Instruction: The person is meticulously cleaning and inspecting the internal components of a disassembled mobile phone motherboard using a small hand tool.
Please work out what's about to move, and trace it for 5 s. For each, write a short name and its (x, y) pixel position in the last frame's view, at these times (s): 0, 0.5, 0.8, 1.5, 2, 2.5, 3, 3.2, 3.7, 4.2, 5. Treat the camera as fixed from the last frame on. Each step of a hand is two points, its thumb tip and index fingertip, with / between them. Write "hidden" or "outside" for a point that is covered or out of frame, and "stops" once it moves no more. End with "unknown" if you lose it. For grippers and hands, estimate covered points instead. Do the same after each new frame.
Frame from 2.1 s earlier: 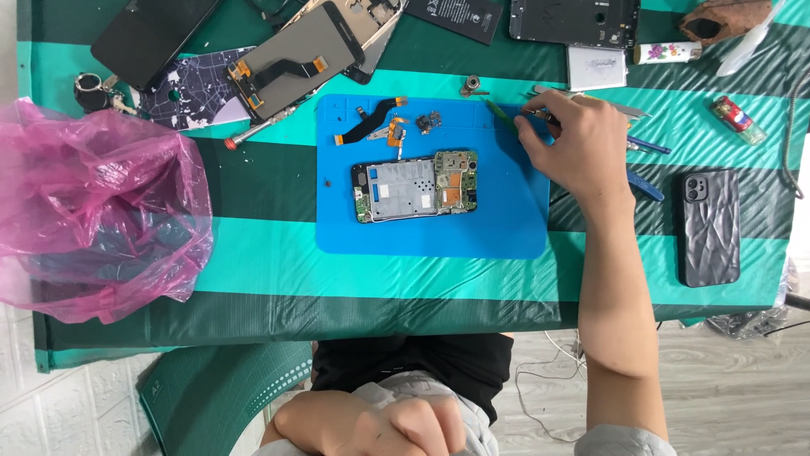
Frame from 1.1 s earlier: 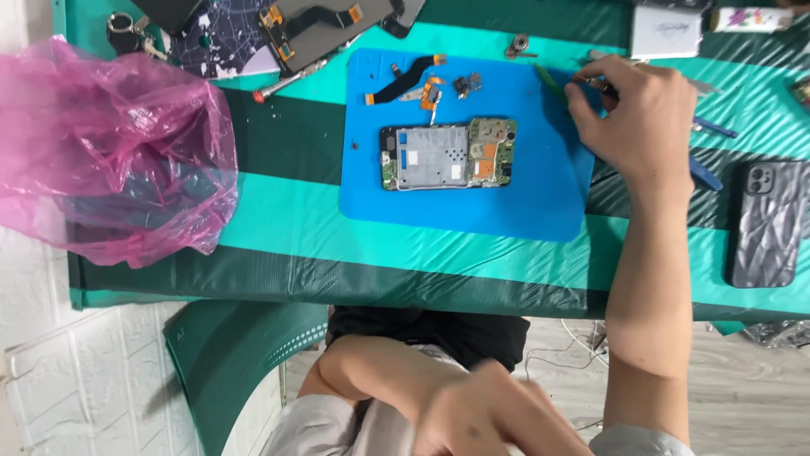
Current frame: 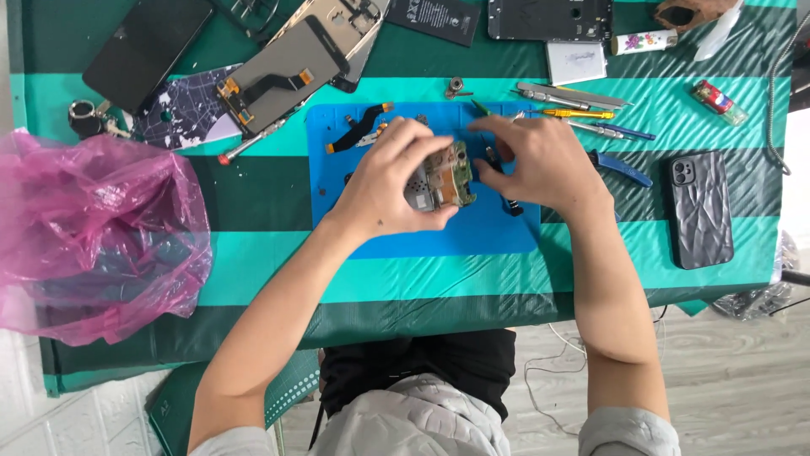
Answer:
green phone motherboard with copper shield: (448, 176) (429, 150) (433, 146) (457, 183) (443, 183) (432, 164) (414, 142) stops
left hand: (454, 207)/(453, 147) (393, 145)/(444, 148) (397, 141)/(447, 146) (453, 225)/(463, 158) (447, 212)/(442, 149) (440, 197)/(432, 138) (416, 169)/(423, 120) (415, 168)/(423, 120) (416, 168)/(424, 122) (417, 168)/(425, 123) (415, 169)/(421, 118)
right hand: (483, 162)/(474, 129) (459, 151)/(454, 125) (465, 144)/(470, 115) (470, 158)/(477, 151) (539, 85)/(550, 58) (503, 124)/(490, 126) (475, 165)/(463, 171) (474, 162)/(464, 166) (466, 169)/(463, 170) (478, 155)/(475, 159) (669, 73)/(649, 78)

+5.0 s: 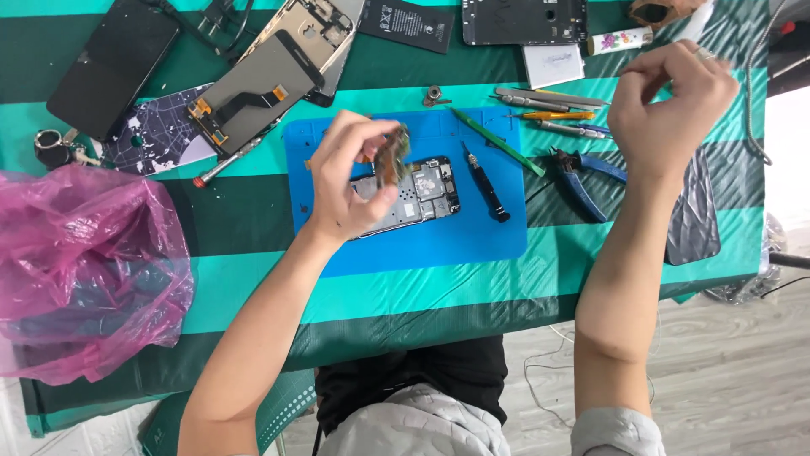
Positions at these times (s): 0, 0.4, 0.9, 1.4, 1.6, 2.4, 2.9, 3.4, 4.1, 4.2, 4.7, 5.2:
green phone motherboard with copper shield: (392, 157) (433, 214) (433, 213) (428, 206) (425, 201) (420, 186) (418, 185) (418, 184) (417, 179) stops
metal tweezers: (554, 96) (554, 96) (549, 97) (633, 45) (611, 57) (617, 44) (644, 3) (634, 30) (487, 154) stops
left hand: (394, 189)/(398, 134) (431, 250)/(441, 175) (435, 249)/(443, 177) (429, 236)/(430, 165) (423, 228)/(423, 158) (413, 212)/(413, 147) (413, 209)/(413, 148) (411, 207)/(413, 146) (415, 205)/(412, 139) stops
right hand: (646, 76)/(627, 81) (587, 88)/(577, 78) (570, 99)/(568, 97) (633, 46)/outside (600, 63)/(600, 50) (647, 28)/(641, 60) (661, 38)/(640, 12) (599, 56)/(614, 3) (474, 162)/(467, 150) (475, 162)/(473, 157) (468, 165)/(467, 167) (467, 156)/(467, 160)

